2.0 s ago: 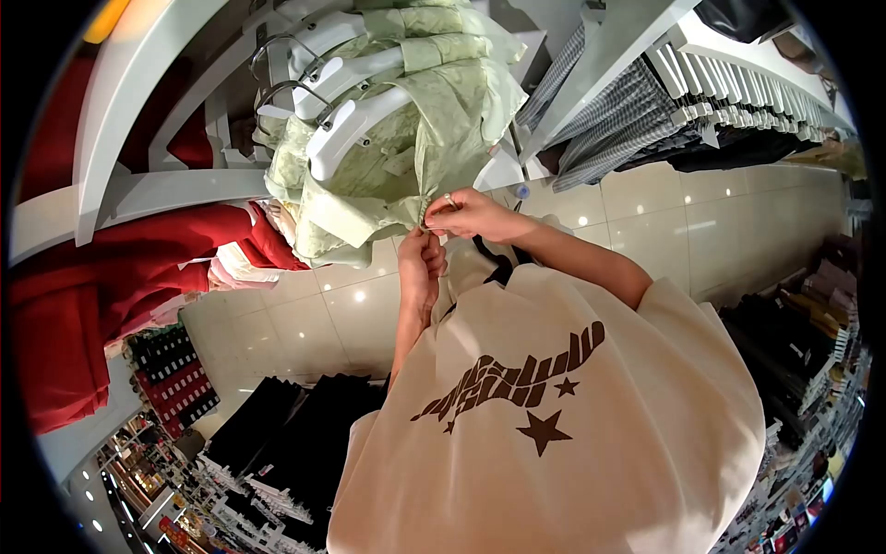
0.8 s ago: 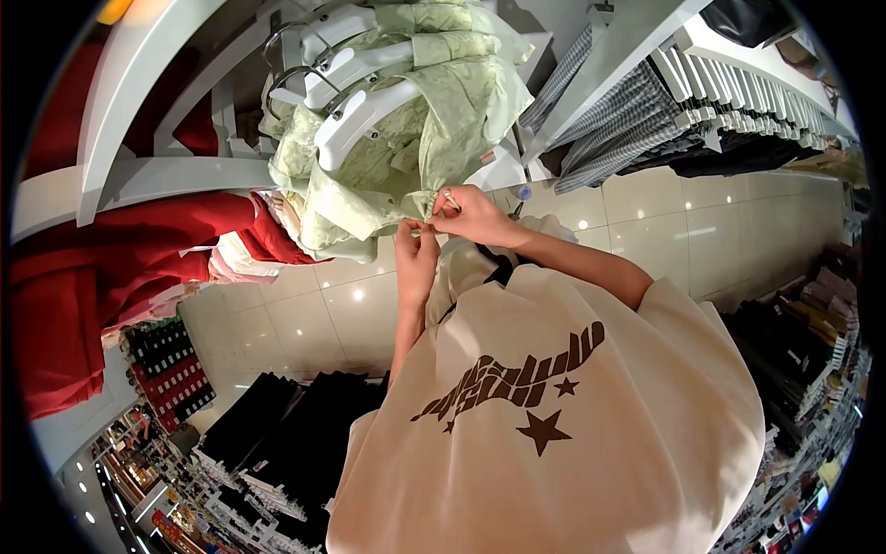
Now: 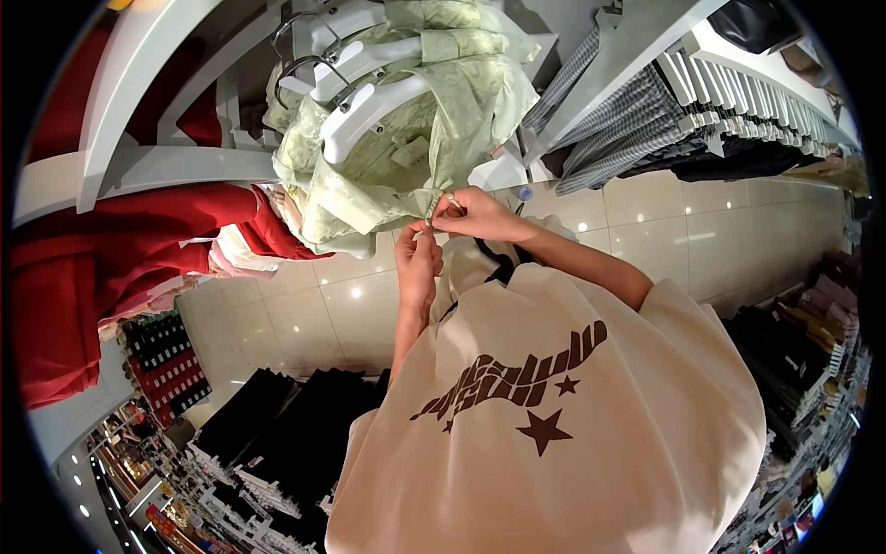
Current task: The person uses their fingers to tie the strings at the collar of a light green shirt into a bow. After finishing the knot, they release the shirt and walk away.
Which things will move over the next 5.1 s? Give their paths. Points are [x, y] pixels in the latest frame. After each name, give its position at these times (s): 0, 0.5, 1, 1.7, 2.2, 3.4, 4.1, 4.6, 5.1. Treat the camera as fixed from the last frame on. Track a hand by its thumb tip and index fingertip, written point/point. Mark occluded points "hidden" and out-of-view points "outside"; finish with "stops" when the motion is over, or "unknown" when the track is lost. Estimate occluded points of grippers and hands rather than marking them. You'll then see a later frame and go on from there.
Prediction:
light green shirt collar strings: [429, 215] [436, 212] [440, 208] [445, 186] [447, 200] [435, 205] [436, 205] [444, 200] [445, 199]
left hand: [432, 230]/[433, 228] [434, 227]/[437, 225] [440, 224]/[449, 221] [449, 208]/[458, 204] [441, 197]/[455, 190] [424, 217]/[438, 191] [437, 225]/[448, 195] [446, 218]/[456, 201] [445, 209]/[448, 204]
right hand: [440, 223]/[445, 223] [446, 209]/[450, 208] [447, 201]/[449, 197] [476, 184]/[469, 167] [468, 244]/[462, 244] [459, 243]/[459, 237] [459, 216]/[463, 209] [457, 206]/[459, 204] [462, 198]/[459, 197]

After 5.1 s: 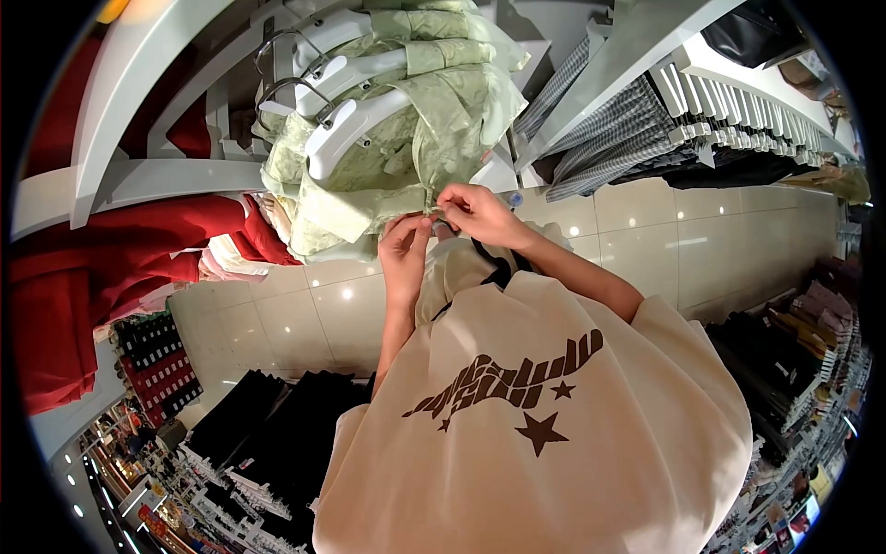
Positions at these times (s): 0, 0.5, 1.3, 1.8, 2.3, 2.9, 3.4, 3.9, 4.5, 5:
light green shirt collar strings: [431, 212] [429, 213] [428, 216] [427, 215] [434, 214] [434, 221] [438, 224] [428, 217] [416, 227] [405, 235]
left hand: [431, 223]/[434, 217] [434, 226]/[437, 221] [430, 226]/[431, 220] [430, 227]/[426, 223] [430, 231]/[426, 226] [440, 232]/[434, 229] [440, 235]/[433, 222] [425, 226]/[425, 222] [411, 234]/[412, 226] [407, 248]/[407, 238]
right hand: [447, 211]/[445, 209] [443, 216]/[441, 216] [441, 222]/[445, 213] [440, 223]/[443, 219] [443, 206]/[440, 209] [442, 218]/[440, 217] [447, 219]/[446, 218] [439, 214]/[436, 212] [426, 233]/[429, 233] [412, 241]/[412, 237]

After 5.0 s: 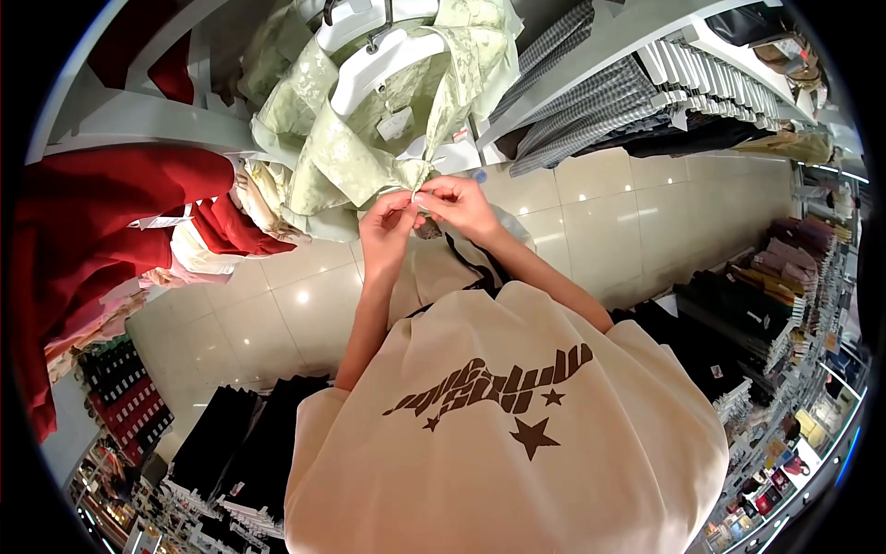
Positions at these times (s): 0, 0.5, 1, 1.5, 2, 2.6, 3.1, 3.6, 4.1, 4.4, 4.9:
light green shirt collar strings: [414, 194] [413, 198] [402, 197] [388, 200] [401, 198] [406, 197] [412, 194] [410, 193] [417, 192] [418, 193] [405, 196]
left hand: [417, 207]/[417, 197] [413, 208]/[413, 199] [401, 202]/[397, 201] [391, 245]/[392, 238] [410, 263]/[406, 256] [403, 196]/[409, 202] [408, 193]/[418, 198] [412, 202]/[415, 191] [418, 206]/[419, 191] [414, 207]/[417, 191] [408, 207]/[411, 189]
right hand: [422, 199]/[419, 196] [428, 196]/[425, 194] [422, 187]/[421, 188] [398, 205]/[391, 196] [408, 176]/[408, 166] [418, 203]/[420, 187] [430, 200]/[430, 204] [423, 202]/[417, 194] [425, 196]/[424, 188] [425, 198]/[418, 198] [416, 206]/[410, 202]

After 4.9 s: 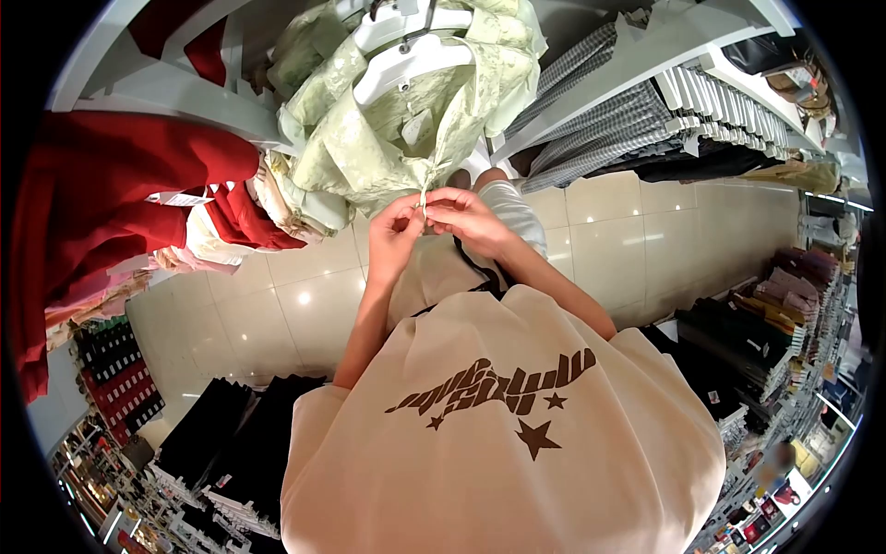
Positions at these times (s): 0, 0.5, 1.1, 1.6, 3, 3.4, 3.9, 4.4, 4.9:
left hand: [426, 211]/[430, 194] [416, 212]/[420, 191] [416, 211]/[420, 191] [416, 209]/[421, 202] [418, 207]/[424, 209] [413, 214]/[417, 208] [413, 214]/[420, 212] [409, 215]/[416, 213] [421, 218]/[429, 216]
right hand: [434, 211]/[428, 207] [437, 211]/[432, 214] [462, 193]/[439, 184] [429, 215]/[423, 215] [428, 219]/[428, 218] [429, 213]/[424, 209] [429, 206]/[430, 202] [428, 205]/[428, 203] [431, 180]/[432, 177]

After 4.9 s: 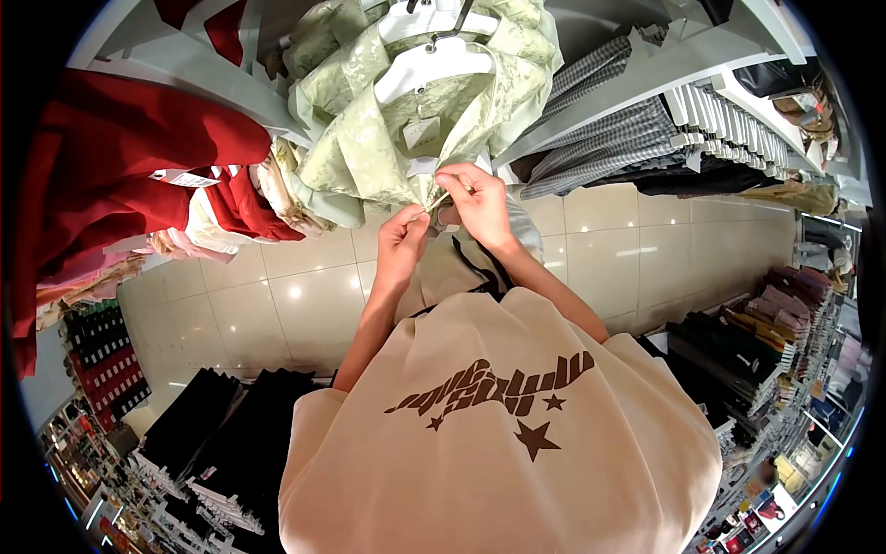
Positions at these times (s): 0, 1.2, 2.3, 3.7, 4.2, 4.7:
light green shirt collar strings: [432, 205] [418, 208] [421, 221] [429, 215] [425, 215] [425, 208]
left hand: [428, 216]/[436, 215] [417, 211]/[431, 210] [414, 200]/[426, 200] [424, 216]/[424, 212] [407, 213]/[412, 214] [402, 222]/[410, 229]
right hand: [442, 178]/[442, 176] [431, 218]/[428, 220] [433, 250]/[435, 244] [433, 215]/[431, 209] [433, 222]/[422, 217] [432, 215]/[430, 215]

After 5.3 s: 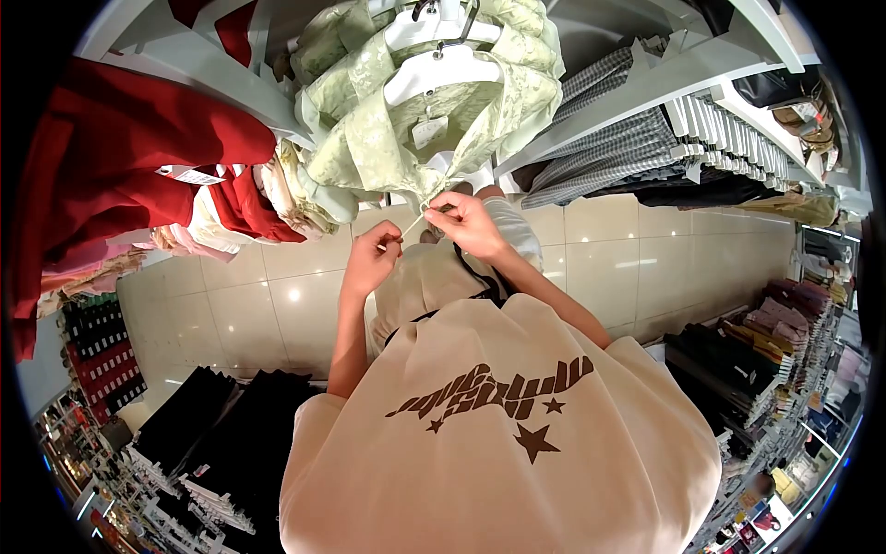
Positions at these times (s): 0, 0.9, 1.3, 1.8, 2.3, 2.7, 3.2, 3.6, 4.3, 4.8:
left hand: [394, 242]/[399, 238] [423, 212]/[425, 208] [428, 213]/[429, 206] [433, 214]/[435, 207] [431, 213]/[434, 211] [431, 214]/[431, 213] [431, 213]/[430, 215] [428, 211]/[428, 213] [410, 200]/[417, 201] [418, 203]/[420, 192]
right hand: [431, 216]/[432, 214] [437, 205]/[436, 206] [439, 202]/[435, 201] [443, 201]/[440, 199] [444, 209]/[441, 207] [438, 212]/[438, 209] [442, 216]/[443, 213] [441, 213]/[443, 212] [455, 214]/[451, 214] [454, 229]/[427, 212]

